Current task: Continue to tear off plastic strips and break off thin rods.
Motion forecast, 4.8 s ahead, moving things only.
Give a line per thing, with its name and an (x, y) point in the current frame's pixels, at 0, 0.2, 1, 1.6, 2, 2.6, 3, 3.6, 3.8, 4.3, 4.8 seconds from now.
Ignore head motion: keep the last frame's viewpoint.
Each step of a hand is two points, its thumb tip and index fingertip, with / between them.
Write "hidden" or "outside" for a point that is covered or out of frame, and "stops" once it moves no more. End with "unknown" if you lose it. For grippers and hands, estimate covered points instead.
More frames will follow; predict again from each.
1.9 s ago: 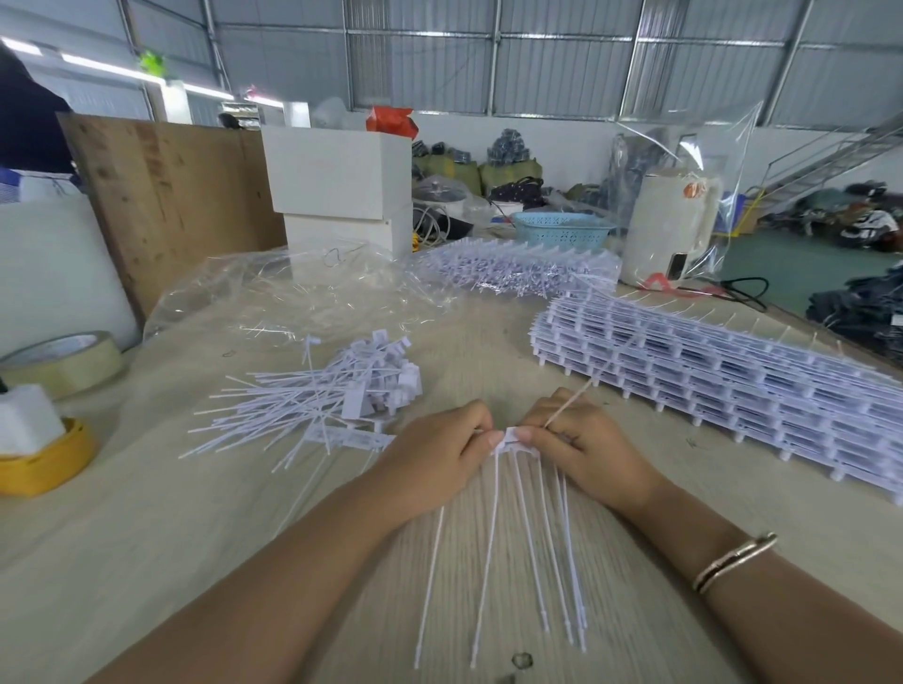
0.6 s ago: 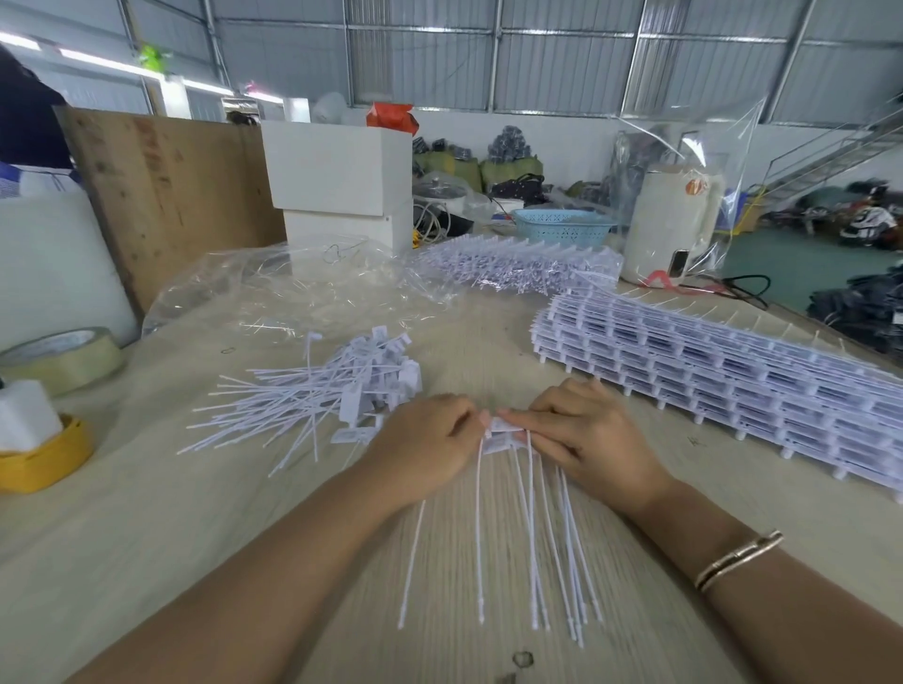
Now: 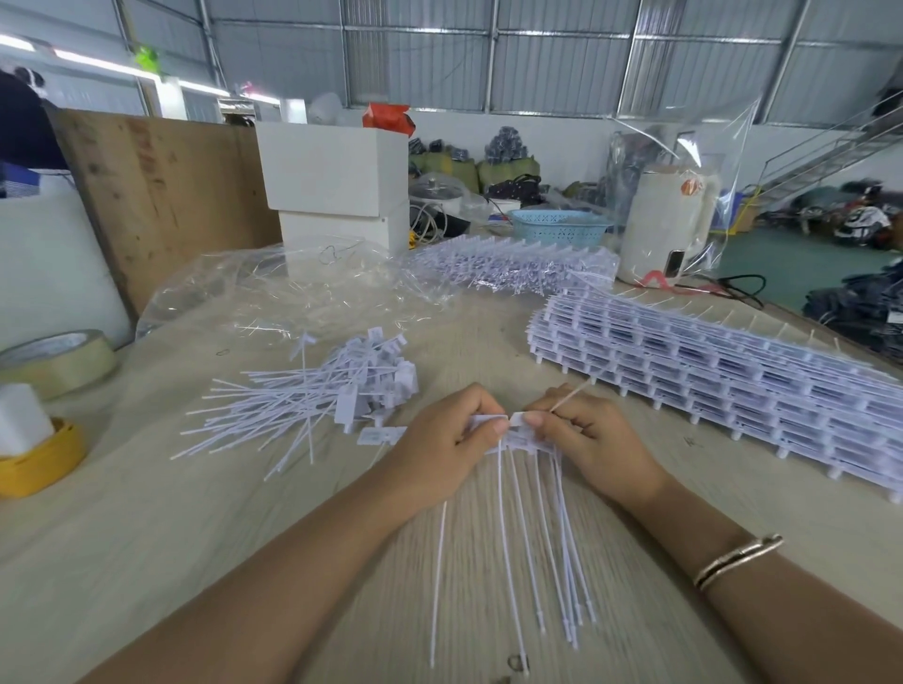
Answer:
short strip of white plastic tags: (477, 423) (478, 420) (467, 427) (489, 437) (482, 422) (474, 425) (484, 433) stops
left hand: (506, 416)/(506, 430) (509, 413)/(511, 422) (481, 409)/(498, 387) (493, 429)/(482, 447) (506, 419)/(496, 434) (468, 421)/(489, 413) (486, 423)/(500, 399) (489, 424)/(480, 445) (495, 426)/(483, 446) (496, 428)/(489, 450) (466, 427)/(488, 413)
right hand: (522, 409)/(520, 430) (553, 383)/(552, 420) (505, 445)/(481, 414) (507, 441)/(501, 432) (522, 411)/(525, 440) (544, 425)/(505, 398) (509, 448)/(478, 416) (511, 427)/(498, 423) (519, 414)/(509, 424) (571, 376)/(561, 400) (541, 425)/(509, 393)

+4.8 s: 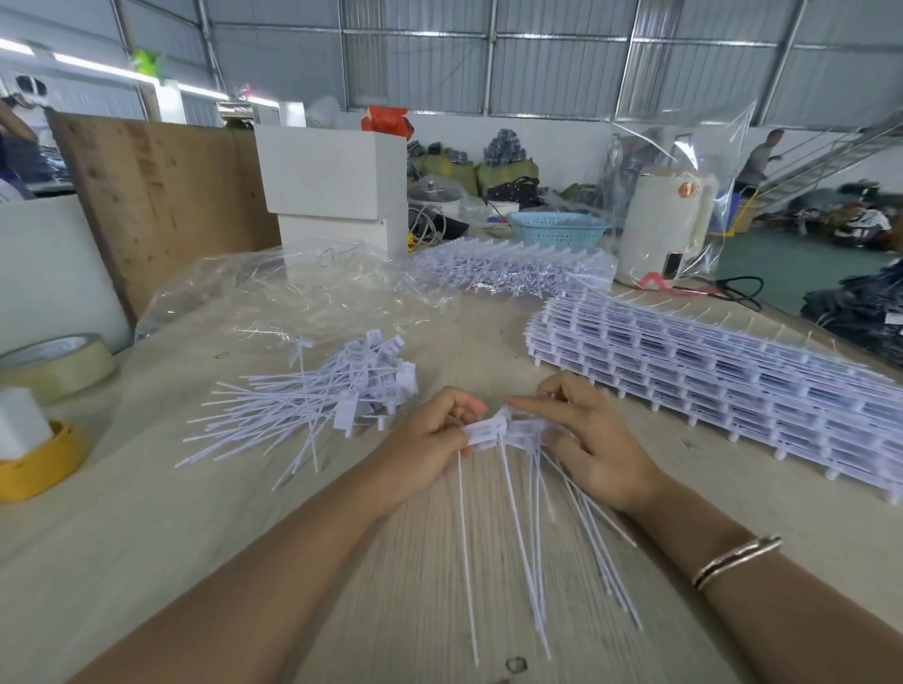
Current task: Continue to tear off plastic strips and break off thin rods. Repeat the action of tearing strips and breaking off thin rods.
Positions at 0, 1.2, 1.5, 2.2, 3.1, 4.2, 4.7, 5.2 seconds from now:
short strip of white plastic tags: (483, 430) (466, 400) hidden hidden hidden hidden hidden hidden
small bunch of white plastic tags: (543, 487) (543, 487) (543, 487) (488, 439) hidden hidden hidden hidden
large pile of loose white plastic tags: (336, 386) (336, 386) (336, 386) (336, 386) (344, 382) (416, 380) (415, 362) (423, 367)
left hand: (464, 431)/(487, 416) (483, 394)/(482, 382) (480, 401)/(464, 388) (488, 448)/(463, 434) (324, 399)/(310, 384) (418, 436)/(389, 339) (404, 417)/(384, 342) (456, 406)/(480, 398)
right hand: (540, 428)/(508, 397) (542, 407)/(507, 379) (578, 397)/(541, 379) (527, 455)/(492, 466) (575, 434)/(538, 443) (559, 432)/(523, 410) (546, 434)/(524, 395) (617, 355)/(605, 337)

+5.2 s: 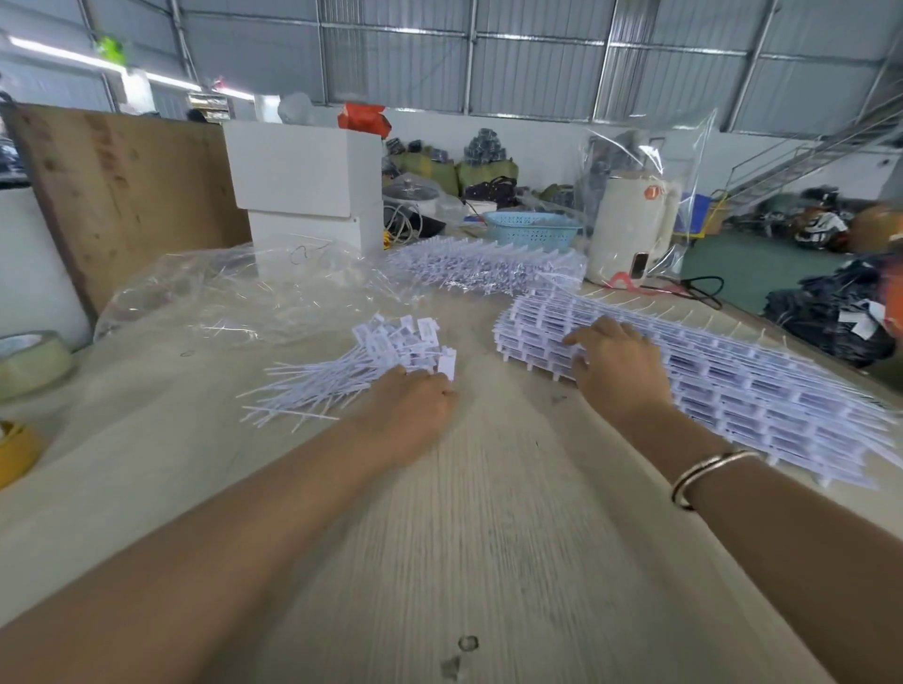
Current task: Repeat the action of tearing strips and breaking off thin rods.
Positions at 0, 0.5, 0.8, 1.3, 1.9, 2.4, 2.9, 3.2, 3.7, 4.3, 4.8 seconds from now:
long strip of white plastic tags: hidden hidden (582, 337) (569, 361) (571, 391) (564, 387) (572, 383) (544, 377) (467, 351) (377, 354) (326, 445)
left hand: (422, 402)/(446, 394) (478, 381)/(486, 382) (578, 325)/(588, 347) (553, 354)/(555, 346) (581, 378)/(584, 373) (527, 361)/(525, 357) (556, 364)/(562, 363) (505, 354)/(516, 360) (410, 304)/(410, 296) (432, 350)/(427, 374) (429, 434)/(440, 421)
right hand: (578, 351)/(568, 334) (641, 344)/(625, 334) (603, 335)/(600, 323) (606, 356)/(603, 345) (591, 367)/(579, 346) (607, 362)/(584, 345) (615, 368)/(593, 338) (620, 367)/(591, 344) (624, 366)/(594, 345) (591, 305)/(567, 313) (489, 414)/(477, 422)

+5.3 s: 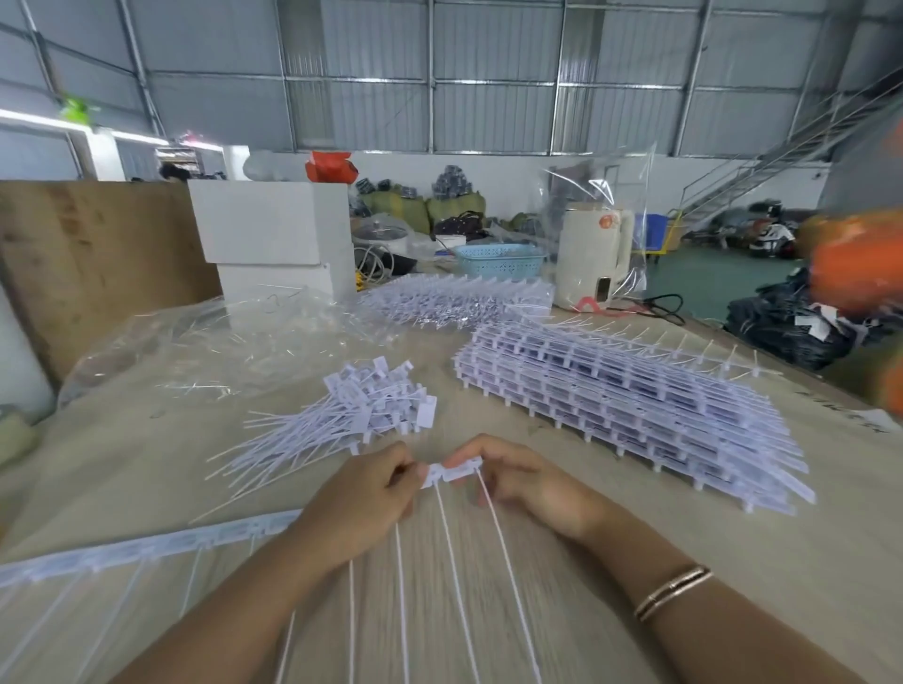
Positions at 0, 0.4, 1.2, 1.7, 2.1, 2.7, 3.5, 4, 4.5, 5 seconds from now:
long strip of white plastic tags: (261, 526) (254, 527) (238, 529) (251, 527) (248, 531) (263, 526) (237, 532) (262, 534) (269, 533) (279, 528)
left hand: (424, 463)/(412, 489) (433, 477)/(423, 500) (417, 472)/(434, 477) (417, 472)/(436, 429) (421, 463)/(405, 506) (442, 474)/(420, 493) (402, 462)/(408, 473) (417, 449)/(416, 465) (419, 464)/(405, 487) (443, 472)/(413, 496)
right hand: (483, 488)/(449, 468) (447, 488)/(451, 474) (463, 469)/(437, 452) (472, 471)/(440, 431) (447, 479)/(430, 457) (455, 462)/(457, 488) (479, 470)/(432, 465) (450, 466)/(431, 457) (448, 477)/(440, 458) (483, 425)/(478, 454)

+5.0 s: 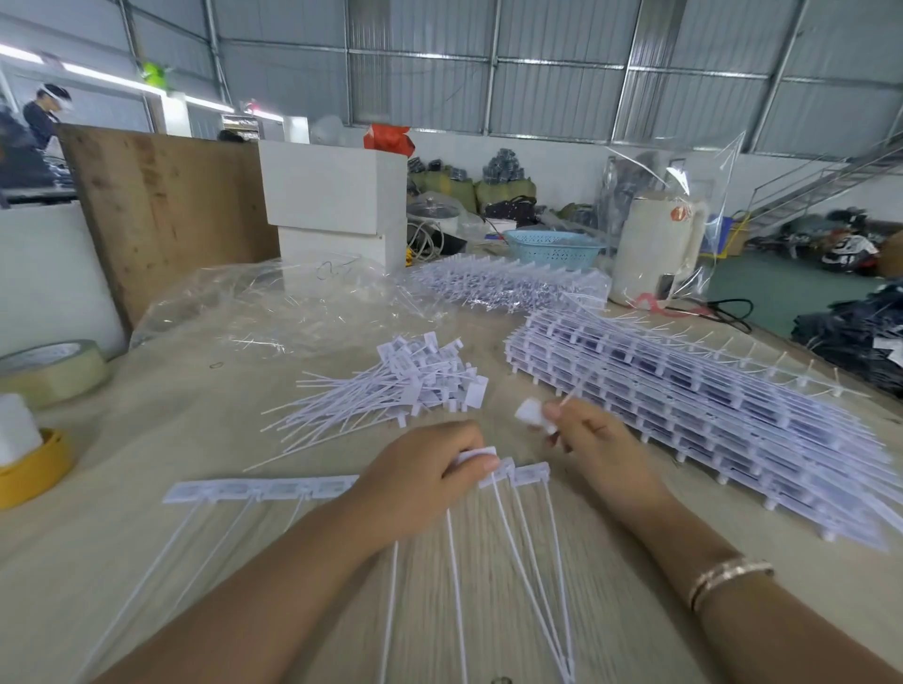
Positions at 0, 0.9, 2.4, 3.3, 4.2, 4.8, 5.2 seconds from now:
long strip of white plastic tags: (332, 487) (325, 488) (349, 459) (352, 462) (371, 453) (364, 450) (377, 450)
left hand: (498, 453)/(466, 474) (464, 466)/(482, 429) (469, 454)/(460, 464) (450, 428)/(470, 403) (489, 447)/(470, 461) (445, 440)/(469, 439) (461, 445)/(481, 421)
right hand: (541, 410)/(532, 439) (489, 477)/(462, 445) (518, 430)/(492, 407) (497, 468)/(472, 442) (524, 418)/(532, 460) (536, 463)/(505, 460) (499, 473)/(475, 434)

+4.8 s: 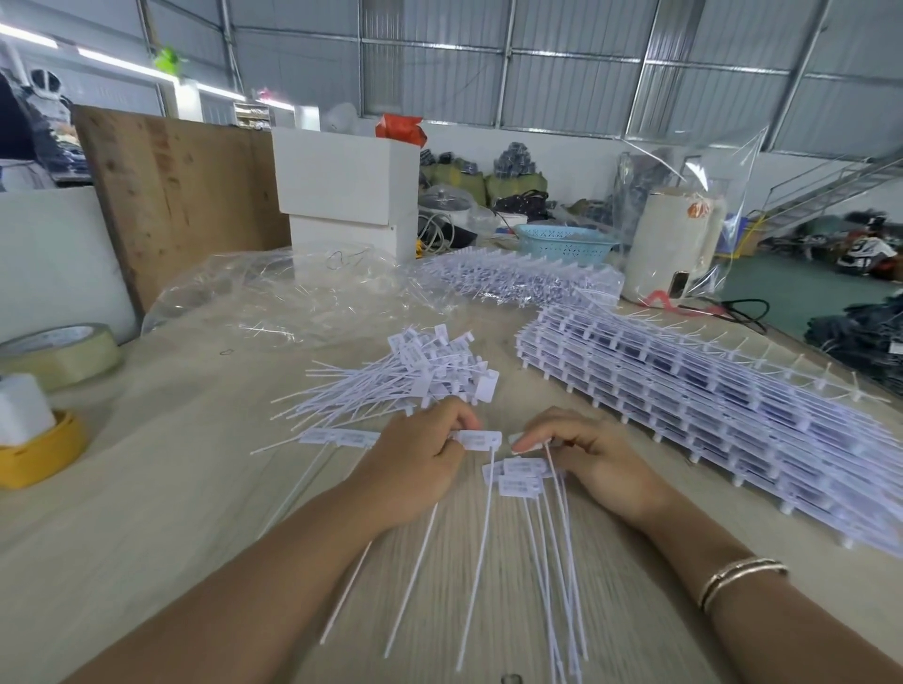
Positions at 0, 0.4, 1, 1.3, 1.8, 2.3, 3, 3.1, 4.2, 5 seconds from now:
long strip of white plastic tags: (374, 440) (387, 440) (455, 439) (458, 441) (459, 433) (457, 428) (459, 444) (461, 443) (472, 445) (465, 434)
left hand: (456, 432)/(480, 433) (472, 438)/(493, 415) (482, 440)/(475, 445) (492, 446)/(487, 449) (486, 436)/(487, 443) (466, 429)/(484, 407) (486, 447)/(480, 456) (488, 449)/(481, 457) (478, 440)/(493, 418) (479, 434)/(478, 446)
right hand: (547, 459)/(516, 454) (510, 468)/(487, 427) (511, 452)/(494, 430) (518, 436)/(504, 445) (554, 411)/(533, 413) (543, 449)/(504, 405) (509, 452)/(501, 438) (511, 445)/(500, 445) (539, 448)/(503, 405) (516, 441)/(502, 430)

